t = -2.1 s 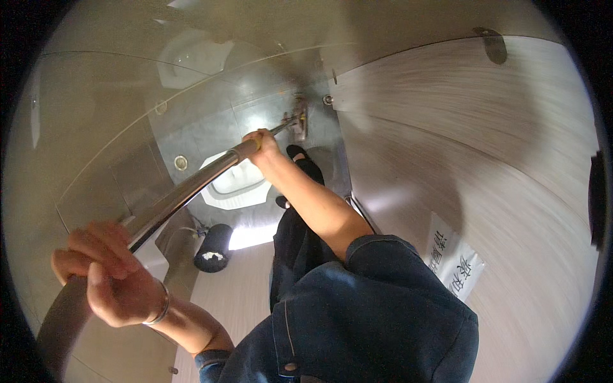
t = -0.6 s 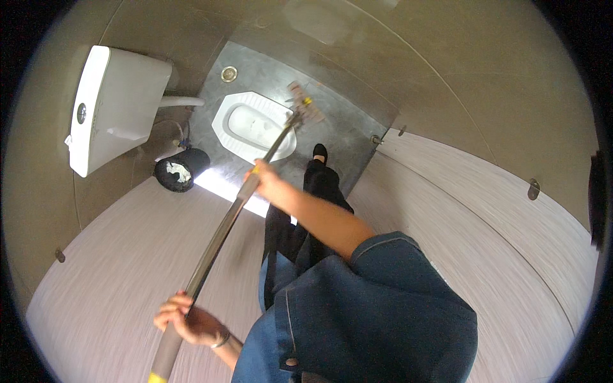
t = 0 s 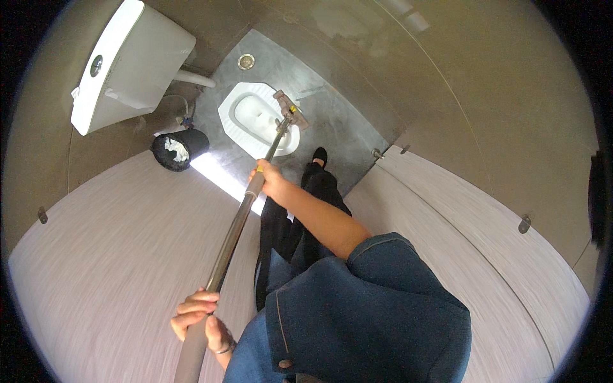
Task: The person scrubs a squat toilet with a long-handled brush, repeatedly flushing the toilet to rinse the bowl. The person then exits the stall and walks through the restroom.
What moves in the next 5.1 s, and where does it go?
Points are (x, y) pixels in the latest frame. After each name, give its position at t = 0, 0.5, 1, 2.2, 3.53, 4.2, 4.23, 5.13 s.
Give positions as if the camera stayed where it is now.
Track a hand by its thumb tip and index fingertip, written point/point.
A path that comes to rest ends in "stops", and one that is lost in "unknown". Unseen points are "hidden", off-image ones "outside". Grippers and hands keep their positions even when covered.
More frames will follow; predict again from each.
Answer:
long-handled sponge mop with yellow trim: (251, 193) (253, 146) (235, 164) (218, 203) (190, 200) (242, 200) (238, 202) (195, 193)
left hand: (209, 316)/(196, 314) (181, 187)/(172, 183) (163, 272)/(155, 268) (144, 308)/(137, 302) (151, 366)/(142, 361) (236, 361)/(230, 365) (230, 364)/(222, 365) (153, 217)/(171, 213)
right hand: (260, 158)/(259, 163) (293, 118)/(290, 121) (256, 134)/(257, 139) (243, 169)/(241, 173) (212, 156)/(208, 164) (251, 164)/(256, 168) (249, 165)/(255, 170) (212, 175)/(230, 188)

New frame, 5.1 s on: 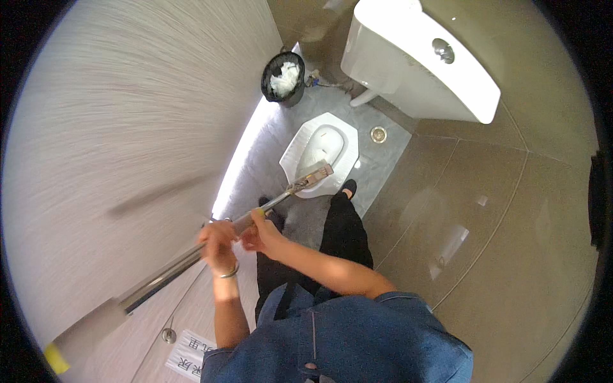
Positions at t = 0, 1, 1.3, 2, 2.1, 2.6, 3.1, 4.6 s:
long-handled sponge mop with yellow trim: (238, 226) (224, 220) (228, 216) (240, 209) (242, 210) (239, 212) (225, 217) (264, 251)
black waste bin with liner: (284, 79) (289, 77) (299, 96) (317, 187) (316, 190) (312, 189) (272, 104) (273, 99)
left hand: (212, 234)/(221, 244) (158, 247)/(174, 258) (168, 242)/(179, 250) (187, 230)/(193, 242) (190, 229)/(195, 241) (183, 236)/(188, 244) (173, 252)/(181, 258) (253, 295)/(241, 281)
right hand: (254, 214)/(246, 227) (286, 104)/(286, 103) (302, 102)/(302, 101) (338, 134)/(338, 142) (337, 137)/(337, 144) (336, 134)/(335, 141) (264, 103)/(274, 103) (278, 213)/(279, 220)

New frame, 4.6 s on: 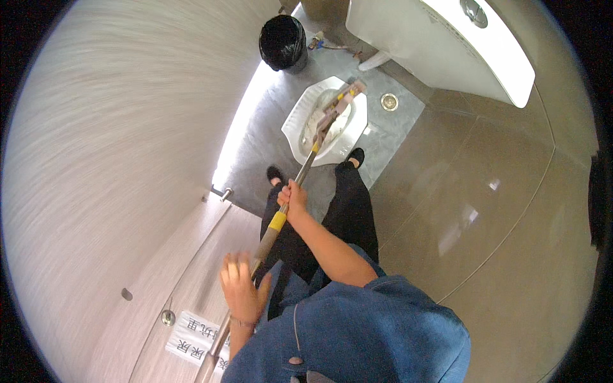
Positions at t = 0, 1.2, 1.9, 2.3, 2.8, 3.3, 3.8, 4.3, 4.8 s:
long-handled sponge mop with yellow trim: (277, 222) (286, 235) (281, 252) (294, 217) (291, 230) (288, 227) (280, 239) (281, 244) (299, 248)
left hand: (267, 275)/(253, 259) (270, 292)/(260, 288) (267, 310)/(258, 305) (277, 267)/(269, 265) (275, 281)/(266, 278) (273, 280)/(265, 277) (267, 291)/(259, 288) (282, 269)/(279, 268) (292, 295)/(284, 287)
right hand: (289, 179)/(290, 186) (292, 200)/(296, 206) (285, 219)/(290, 225) (300, 185)/(304, 192) (300, 194)/(303, 200) (293, 195)/(298, 202) (284, 209)/(288, 213) (283, 212)/(287, 216) (312, 158)/(324, 151)

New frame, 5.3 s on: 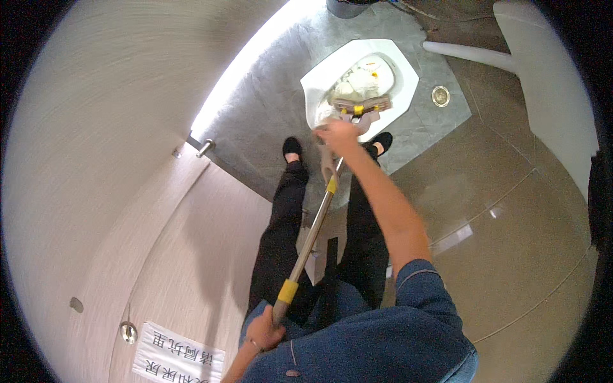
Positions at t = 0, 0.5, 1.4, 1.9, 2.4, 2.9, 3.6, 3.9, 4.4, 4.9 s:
long-handled sponge mop with yellow trim: (298, 270) (293, 262) (284, 225) (278, 231) (277, 236) (272, 250) (287, 241) (283, 248) (284, 251) (270, 229)
left hand: (283, 327)/(272, 313) (279, 318)/(271, 307) (261, 276)/(258, 271) (261, 277)/(256, 273) (265, 279)/(259, 272) (264, 292)/(258, 289) (268, 292)/(260, 282) (270, 298)/(261, 283) (270, 288)/(264, 274) (257, 258)/(255, 249)
right hand: (315, 136)/(326, 133) (293, 152)/(301, 147) (561, 257)/(571, 249) unknown

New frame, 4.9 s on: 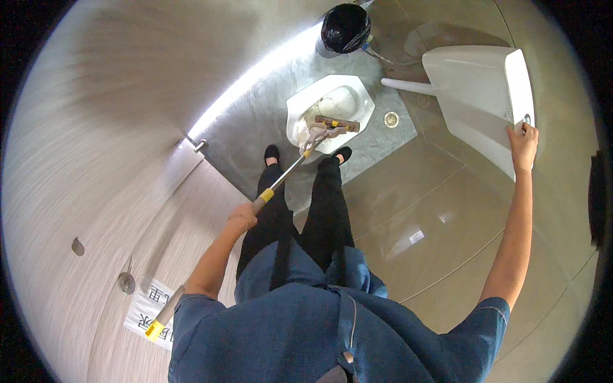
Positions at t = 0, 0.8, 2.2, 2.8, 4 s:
left hand: (253, 218)/(251, 212) (243, 224)/(240, 220) (260, 216)/(257, 210) (261, 211)/(258, 207) (254, 213)/(251, 210)

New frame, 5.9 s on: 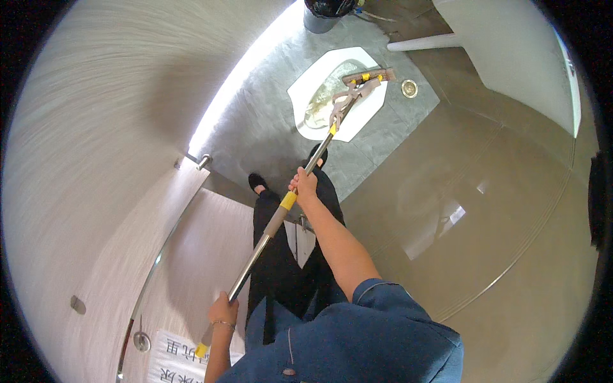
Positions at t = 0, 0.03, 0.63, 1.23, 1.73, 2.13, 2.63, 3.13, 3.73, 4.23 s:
long-handled sponge mop with yellow trim: (286, 203) (286, 202) (269, 189) (270, 191) (269, 198) (276, 199) (266, 236) (263, 240) (279, 231) (280, 214)
left hand: (237, 300)/(227, 299) (237, 298)/(226, 298) (231, 266)/(223, 266) (234, 273)/(227, 273) (231, 284)/(223, 284) (240, 282)/(231, 282) (228, 323)/(219, 321) (240, 314)/(228, 311) (264, 294)/(253, 294) (260, 296)/(248, 293)
right hand: (298, 168)/(299, 174) (297, 167)/(298, 173) (280, 163)/(280, 169) (279, 165)/(280, 171) (279, 171)/(279, 176) (286, 169)/(285, 176) (274, 201)/(274, 208) (275, 201)/(275, 209) (285, 194)/(285, 202) (362, 160)/(360, 163)

